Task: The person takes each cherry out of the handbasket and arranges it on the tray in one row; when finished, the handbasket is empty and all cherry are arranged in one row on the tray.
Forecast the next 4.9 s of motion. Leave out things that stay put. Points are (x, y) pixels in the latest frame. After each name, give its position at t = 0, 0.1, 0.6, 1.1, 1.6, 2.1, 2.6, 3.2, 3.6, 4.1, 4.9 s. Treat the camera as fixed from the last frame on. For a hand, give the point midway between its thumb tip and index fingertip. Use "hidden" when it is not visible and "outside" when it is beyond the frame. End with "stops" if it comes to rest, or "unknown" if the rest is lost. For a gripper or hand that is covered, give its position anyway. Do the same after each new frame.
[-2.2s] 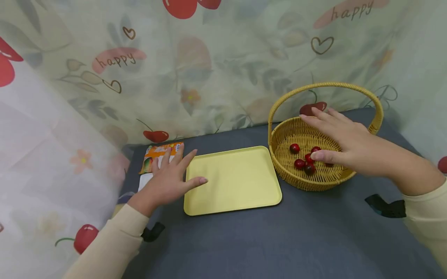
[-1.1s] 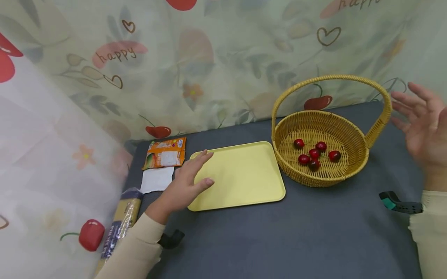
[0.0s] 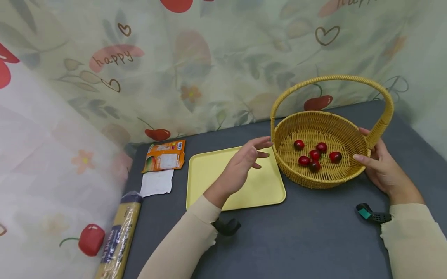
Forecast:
red cherry: (299, 145) (299, 145) (299, 145) (302, 140) (305, 137) (308, 133) (305, 133) (269, 156) (266, 167) (273, 174) (273, 175)
left hand: (263, 142) (270, 138) (298, 119) (308, 126) (301, 139) (310, 134) (307, 132) (271, 154) (268, 165) (275, 174) (275, 174)

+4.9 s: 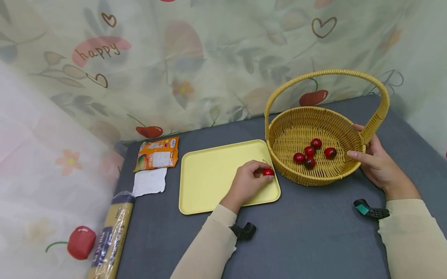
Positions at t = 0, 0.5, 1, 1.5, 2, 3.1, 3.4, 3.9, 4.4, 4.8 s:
red cherry: (299, 158) (299, 158) (299, 158) (299, 158) (299, 158) hidden hidden (303, 146) (296, 132) (282, 138)
left hand: (270, 172) (264, 162) (253, 152) (260, 141) (286, 119) (303, 147) (298, 152) (303, 148) (299, 133) (286, 137)

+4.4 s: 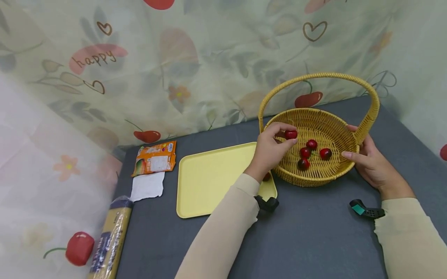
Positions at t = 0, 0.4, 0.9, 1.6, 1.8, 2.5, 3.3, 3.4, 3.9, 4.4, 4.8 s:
red cherry: (291, 134) (277, 140) (249, 154) (248, 171) (249, 174) (253, 176) stops
left hand: (294, 135) (281, 139) (252, 152) (250, 170) (252, 173) (254, 174) (255, 175) (255, 174) (248, 164) (241, 158) (244, 157)

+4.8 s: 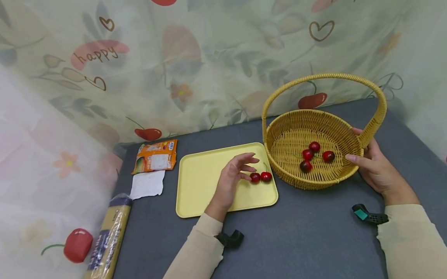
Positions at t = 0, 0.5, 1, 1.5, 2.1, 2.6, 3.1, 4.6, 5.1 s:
dark red cherry: (305, 166) (305, 166) (305, 166) (305, 166) (309, 169) (310, 169) (315, 155) (258, 157) (242, 168)
left hand: (245, 158) (269, 149) (292, 134) (315, 138) (312, 163) (313, 169) (315, 156) (261, 156) (245, 167)

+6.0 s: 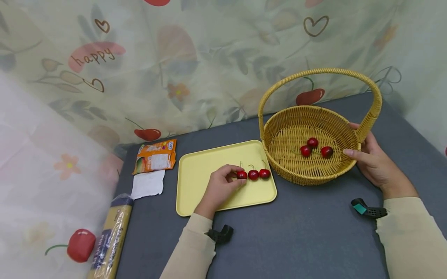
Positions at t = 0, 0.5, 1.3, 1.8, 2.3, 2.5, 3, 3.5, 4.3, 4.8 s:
left hand: (244, 175) (244, 174) (237, 163) (234, 156) (254, 155) (262, 150) (284, 133) (310, 122) (314, 152) (313, 152)

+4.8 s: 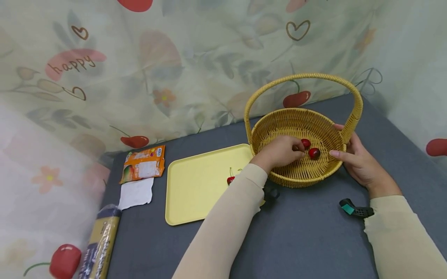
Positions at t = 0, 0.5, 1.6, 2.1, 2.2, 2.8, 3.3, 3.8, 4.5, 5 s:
red cherry: (296, 148) (298, 135) (268, 143) (250, 155) (245, 159) (220, 171) (210, 178) (213, 181) (219, 182) (221, 182)
left hand: (302, 154) (300, 135) (271, 142) (254, 155) (251, 157) (225, 167) (216, 174) (218, 176) (224, 180) (225, 181)

